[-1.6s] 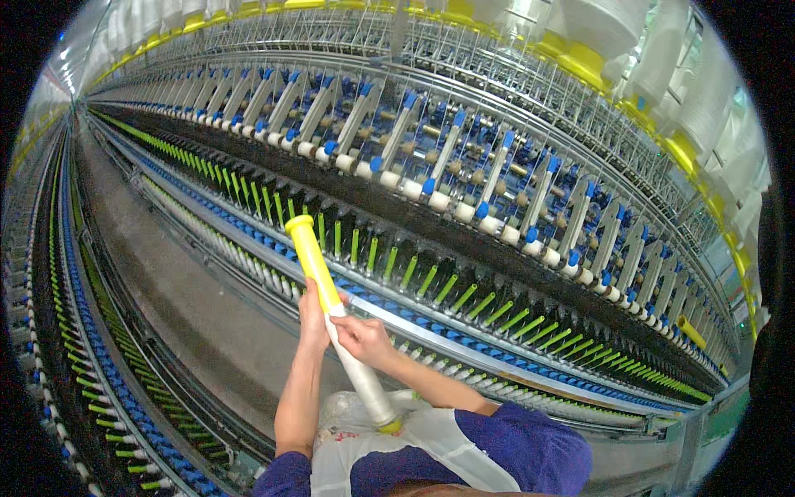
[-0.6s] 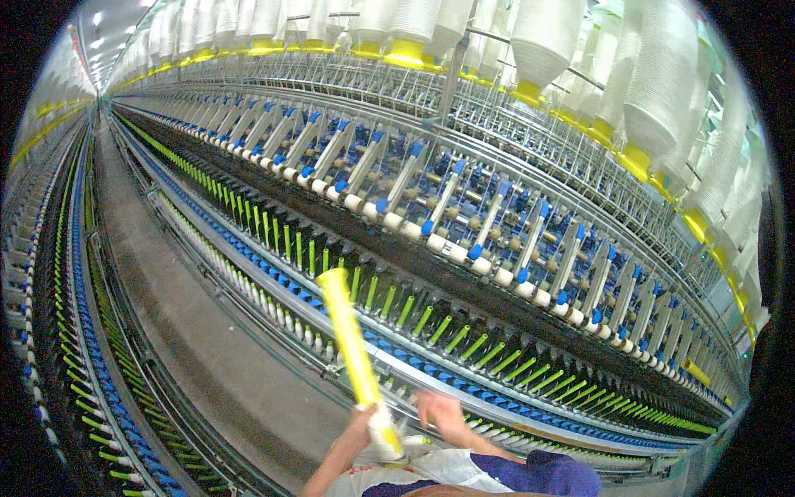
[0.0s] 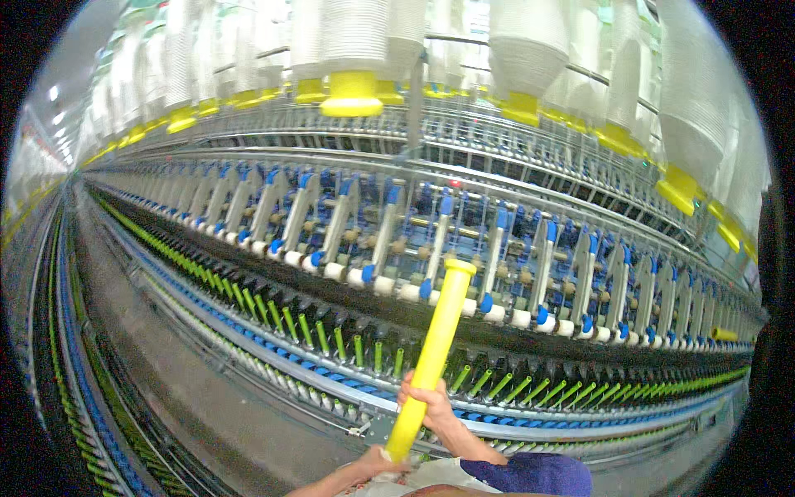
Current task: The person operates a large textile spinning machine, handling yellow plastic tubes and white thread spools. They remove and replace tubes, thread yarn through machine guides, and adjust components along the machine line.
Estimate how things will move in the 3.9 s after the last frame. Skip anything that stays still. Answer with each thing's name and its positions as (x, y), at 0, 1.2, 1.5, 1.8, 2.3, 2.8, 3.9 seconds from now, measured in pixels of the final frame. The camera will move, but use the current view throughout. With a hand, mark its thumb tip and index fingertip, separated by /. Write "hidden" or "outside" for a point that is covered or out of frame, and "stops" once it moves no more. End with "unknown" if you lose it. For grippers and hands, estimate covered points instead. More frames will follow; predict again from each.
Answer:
yellow plastic tube: (431, 358) (474, 373) (468, 385) (480, 403) (480, 409) (498, 397) (494, 396)
wad of white roving fibre: (390, 472) (341, 418) (306, 422) (321, 429) (319, 428) (327, 424) (320, 428)
left hand: (407, 462)/(404, 450) (343, 434)/(353, 422) (331, 428)/(340, 431) (333, 440)/(345, 437) (344, 430)/(356, 436) (353, 427)/(364, 415) (344, 430)/(357, 432)
right hand: (408, 389)/(410, 378) (392, 356)/(402, 350) (385, 360)/(390, 348) (391, 365)/(402, 357) (421, 371)/(426, 354) (411, 358)/(423, 352) (412, 355)/(420, 343)

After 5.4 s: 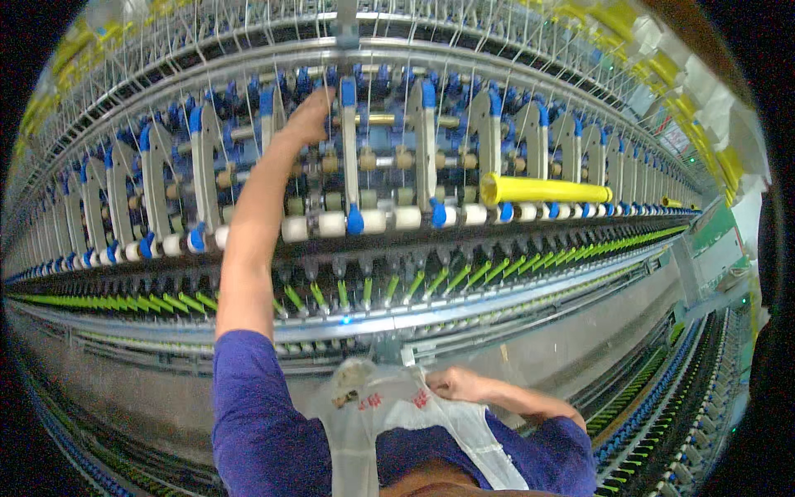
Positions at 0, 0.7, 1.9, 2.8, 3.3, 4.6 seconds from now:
yellow tube with thin white roving layer: hidden hidden outside (554, 154) (549, 169) (549, 169)
left hand: (317, 131)/(331, 93) (336, 187)/(335, 184) outside/(345, 4) (559, 167)/(568, 146) (568, 217)/(578, 191) (632, 386)/(634, 374)
right hand: (431, 392)/(433, 389) (428, 387)/(435, 382) outside (607, 380)/(620, 368) unknown

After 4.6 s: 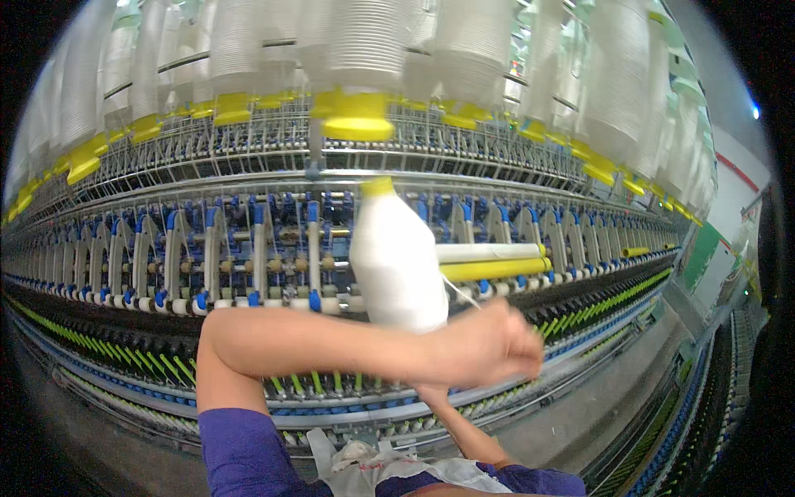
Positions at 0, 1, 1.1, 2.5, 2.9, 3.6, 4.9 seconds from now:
full white roving spool: (397, 263) (343, 22) (339, 22) hidden hidden hidden hidden
white roving strand: (462, 294) (385, 192) (379, 158) (339, 219) (325, 248) (309, 247) (320, 265)
left hand: (524, 370)/(526, 361) (371, 186)/(374, 194) (363, 151)/(367, 158) (334, 210)/(343, 214) (331, 239)/(327, 249) (293, 283)/(292, 283) (312, 270)/(305, 274)
right hand: (410, 374)/(425, 354) (360, 116)/(371, 111) (359, 119)/(370, 114) (341, 192)/(344, 193) (330, 209)/(336, 216) (331, 240)/(339, 238) (333, 256)/(329, 255)

